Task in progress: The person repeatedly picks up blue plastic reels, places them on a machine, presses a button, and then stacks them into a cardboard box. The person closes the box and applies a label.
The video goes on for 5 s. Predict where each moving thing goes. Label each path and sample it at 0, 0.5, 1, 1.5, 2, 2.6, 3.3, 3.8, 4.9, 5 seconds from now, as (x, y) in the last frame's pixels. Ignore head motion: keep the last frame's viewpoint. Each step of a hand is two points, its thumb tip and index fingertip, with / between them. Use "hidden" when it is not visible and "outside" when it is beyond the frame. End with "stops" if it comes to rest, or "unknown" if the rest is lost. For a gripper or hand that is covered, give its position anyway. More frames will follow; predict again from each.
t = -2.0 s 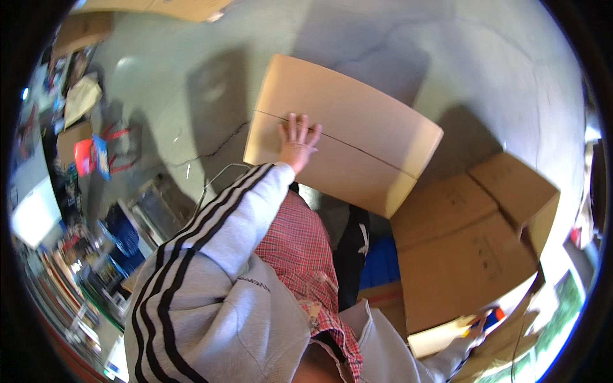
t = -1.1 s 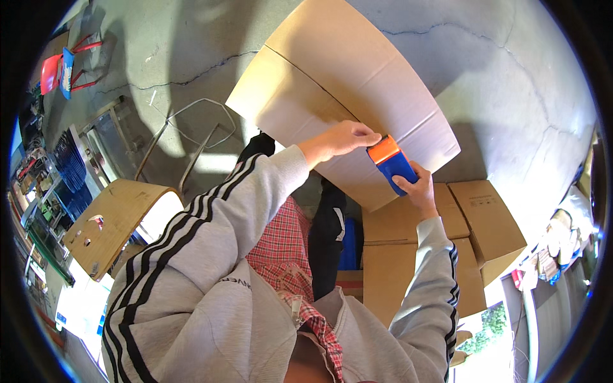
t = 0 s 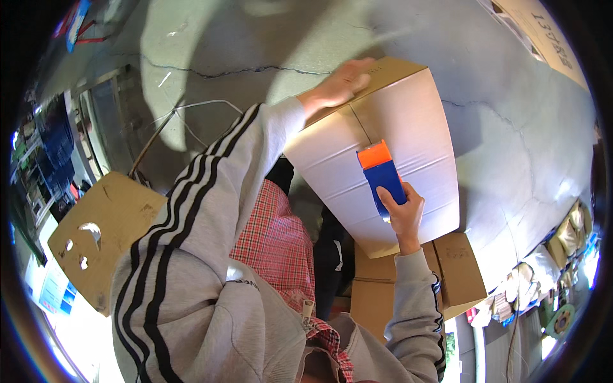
taped cardboard box: (378, 153) (395, 164) (391, 178) (397, 175) (384, 174) (377, 163) (417, 278) (417, 278) hidden hidden
orange and blue tape dispenser: (382, 176) (372, 168) (418, 270) (410, 242) (375, 255) (376, 287) (387, 348) (402, 345) (402, 345) hidden
left hand: (373, 86)/(374, 68) (364, 84)/(359, 57) (382, 225)/(422, 219) (393, 234)/(403, 229) (410, 220)/(427, 221) (376, 81)/(381, 52) outside outside (231, 359)/(224, 355) (223, 356)/(215, 352)
right hand: (379, 188)/(389, 187) (364, 179)/(378, 183) (417, 278)/(424, 273) (401, 244)/(405, 245) (375, 250)/(373, 259) (376, 288)/(367, 285) (388, 342)/(386, 349) (284, 331)/(283, 328) (180, 225)/(176, 215) (172, 224)/(170, 215)

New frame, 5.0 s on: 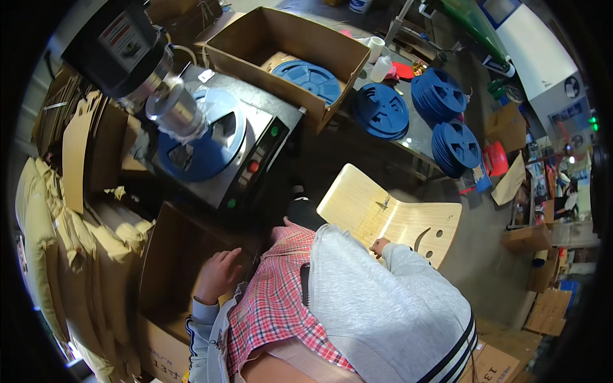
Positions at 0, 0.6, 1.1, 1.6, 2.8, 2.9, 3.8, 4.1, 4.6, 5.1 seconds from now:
roll of white labels: hidden hidden (362, 58) (358, 63) (355, 14) (357, 15) (369, 19) (372, 20) (362, 24) (369, 28)
left hand: (240, 267)/(240, 249) (296, 141)/(303, 124) (310, 103)/(316, 93) (324, 95)/(323, 89) (335, 17)/(341, 29) (333, 16)/(331, 24) (350, 34)/(356, 23) (356, 32)/(358, 29) (345, 32)/(350, 29) (349, 44)/(352, 29)
right hand: (368, 248)/(372, 249) (359, 149)/(360, 152) (369, 93)/(369, 92) (355, 73)/(354, 68) (367, 28)/(372, 22) (368, 28)/(374, 23) (365, 33)/(363, 25) (367, 32)/(366, 26) (379, 28)/(381, 20) (369, 39)/(377, 31)

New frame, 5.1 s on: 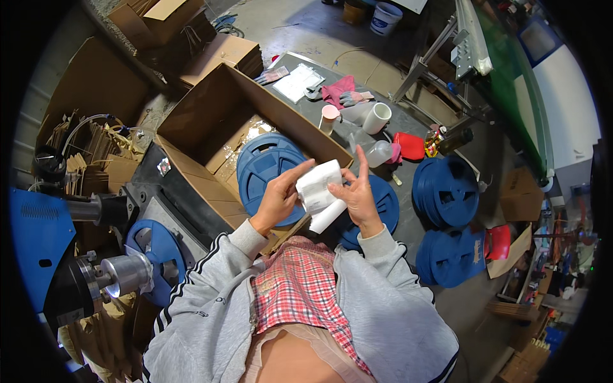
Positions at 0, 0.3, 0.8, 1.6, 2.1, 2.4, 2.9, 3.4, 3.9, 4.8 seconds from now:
roll of white labels: (321, 191) (362, 129) (342, 138) hidden hidden hidden hidden hidden hidden hidden
small white label: hidden hidden (353, 120) (186, 281) (163, 310) (171, 320) (170, 348) (172, 382) outside outside
left hand: (300, 189)/(309, 162) (275, 192)/(278, 179) (261, 250)/(261, 246) (188, 291)/(184, 284) (167, 317)/(169, 319) (175, 327)/(178, 329) (176, 355)/(178, 353) outside outside outside
right hand: (331, 185)/(360, 147) (364, 133)/(385, 110) (345, 143)/(351, 120) (196, 276)/(185, 269) (167, 306)/(163, 303) (171, 315)/(169, 314) (167, 344)/(167, 343) (168, 378)/(169, 378) outside outside

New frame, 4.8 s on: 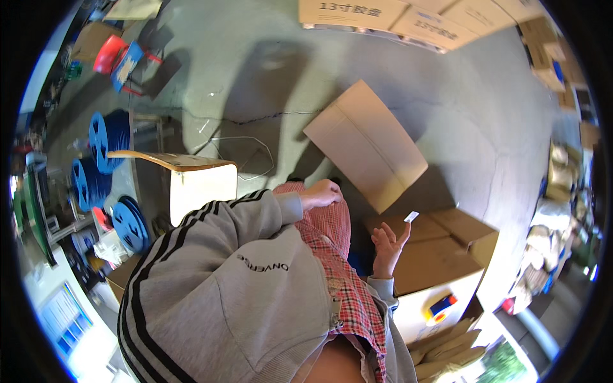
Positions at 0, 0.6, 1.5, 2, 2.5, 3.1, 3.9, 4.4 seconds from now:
taped cardboard box: (365, 146) (365, 146) (365, 142) (411, 155) (420, 157) (464, 170) (484, 185) (497, 183)
small white label: (411, 217) (405, 129) (408, 185) (407, 215) (368, 201) (435, 236) (490, 167) (489, 164)
left hand: (341, 200)/(339, 204) (316, 154)/(316, 157) (315, 147)/(315, 148) (353, 175)/(353, 176) (384, 107)/(377, 110) (453, 141)/(451, 136) (501, 159)/(493, 166) (503, 162)/(495, 169)
right hand: (383, 232)/(407, 224) (385, 151)/(404, 135) (389, 187)/(409, 192) (387, 213)/(402, 220) (371, 181)/(361, 200) (430, 211)/(427, 235) (490, 170)/(488, 171) (490, 167)/(488, 168)

